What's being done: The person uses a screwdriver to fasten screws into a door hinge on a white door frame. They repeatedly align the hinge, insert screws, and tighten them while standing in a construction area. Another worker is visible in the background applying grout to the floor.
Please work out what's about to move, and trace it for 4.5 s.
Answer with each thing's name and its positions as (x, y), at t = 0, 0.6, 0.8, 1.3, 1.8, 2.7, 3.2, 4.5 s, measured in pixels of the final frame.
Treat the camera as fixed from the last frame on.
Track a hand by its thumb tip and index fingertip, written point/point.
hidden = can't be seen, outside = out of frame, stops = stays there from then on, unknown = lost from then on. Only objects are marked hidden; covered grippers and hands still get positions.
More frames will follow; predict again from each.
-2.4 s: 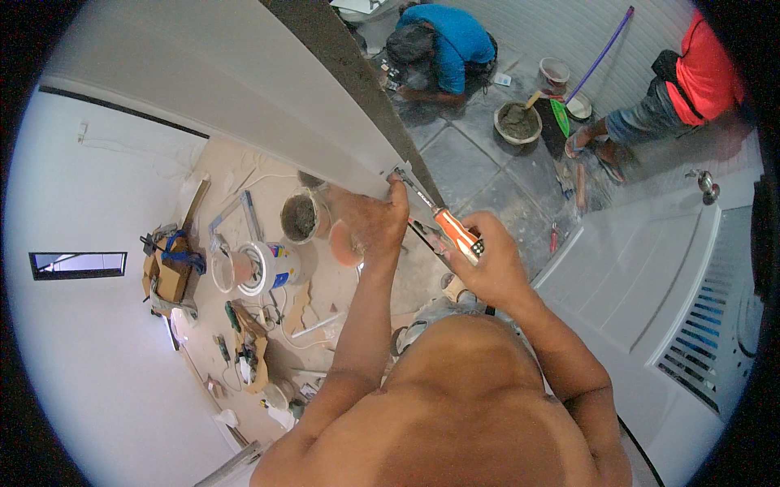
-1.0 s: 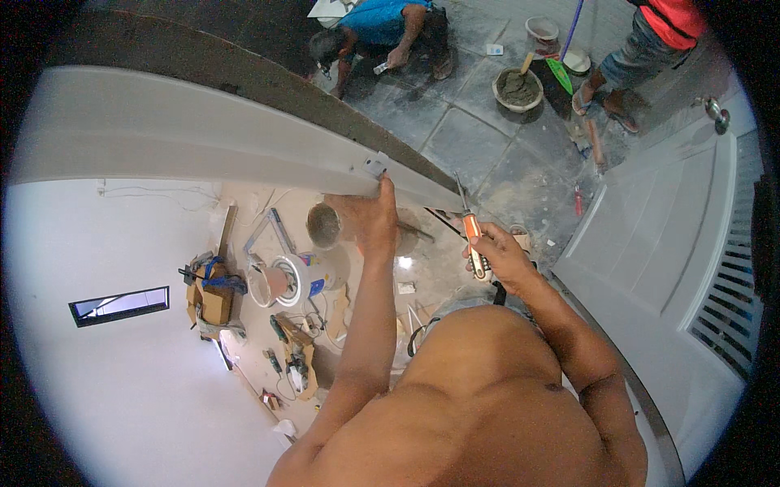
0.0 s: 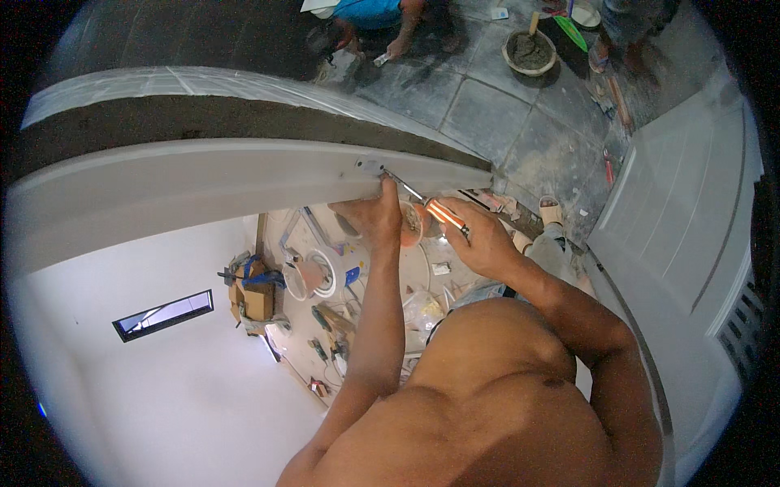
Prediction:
orange and white striped screwdriver: (436, 209) (434, 212) (435, 213) (430, 210) (436, 221) (445, 204) (445, 205) (454, 211)
left hand: (385, 175)/(336, 180) (385, 180)/(335, 175) (383, 180)/(337, 176) (385, 184)/(337, 181) (391, 188)/(338, 185) (439, 209)/(394, 178) (442, 206)/(397, 178) (408, 182)/(369, 185)
right hand: (448, 227)/(443, 199) (448, 231)/(441, 205) (448, 232)/(440, 206) (446, 234)/(437, 201) (453, 234)/(432, 220) (463, 229)/(458, 190) (468, 229)/(464, 202) (467, 233)/(467, 222)

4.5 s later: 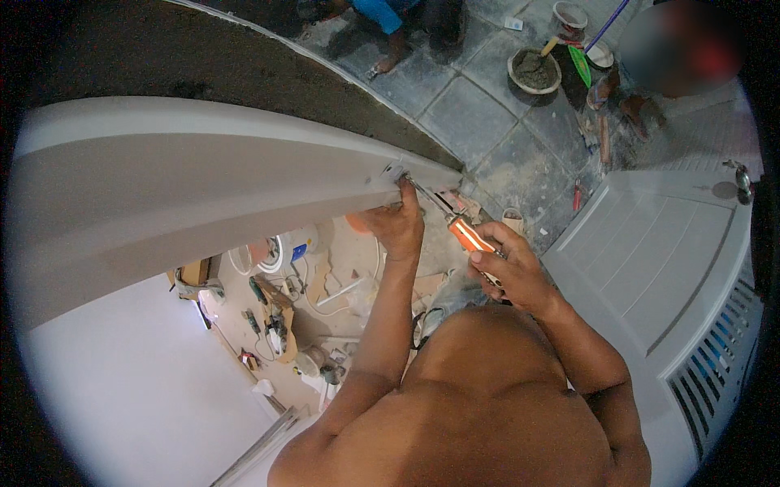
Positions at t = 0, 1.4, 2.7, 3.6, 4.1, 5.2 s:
orange and white striped screwdriver: (462, 231) (457, 231) (453, 223) stops
left hand: (406, 183)/(362, 176) (400, 178)/(366, 173) (398, 175)/(366, 170) (402, 172)/(366, 169) (406, 173)/(363, 163) (408, 172)/(348, 165)
right hand: (474, 258)/(471, 244) (472, 243)/(468, 250) (464, 234)/(467, 230) (460, 236)/(474, 225) (458, 237)/(471, 217) (456, 228)/(463, 233)

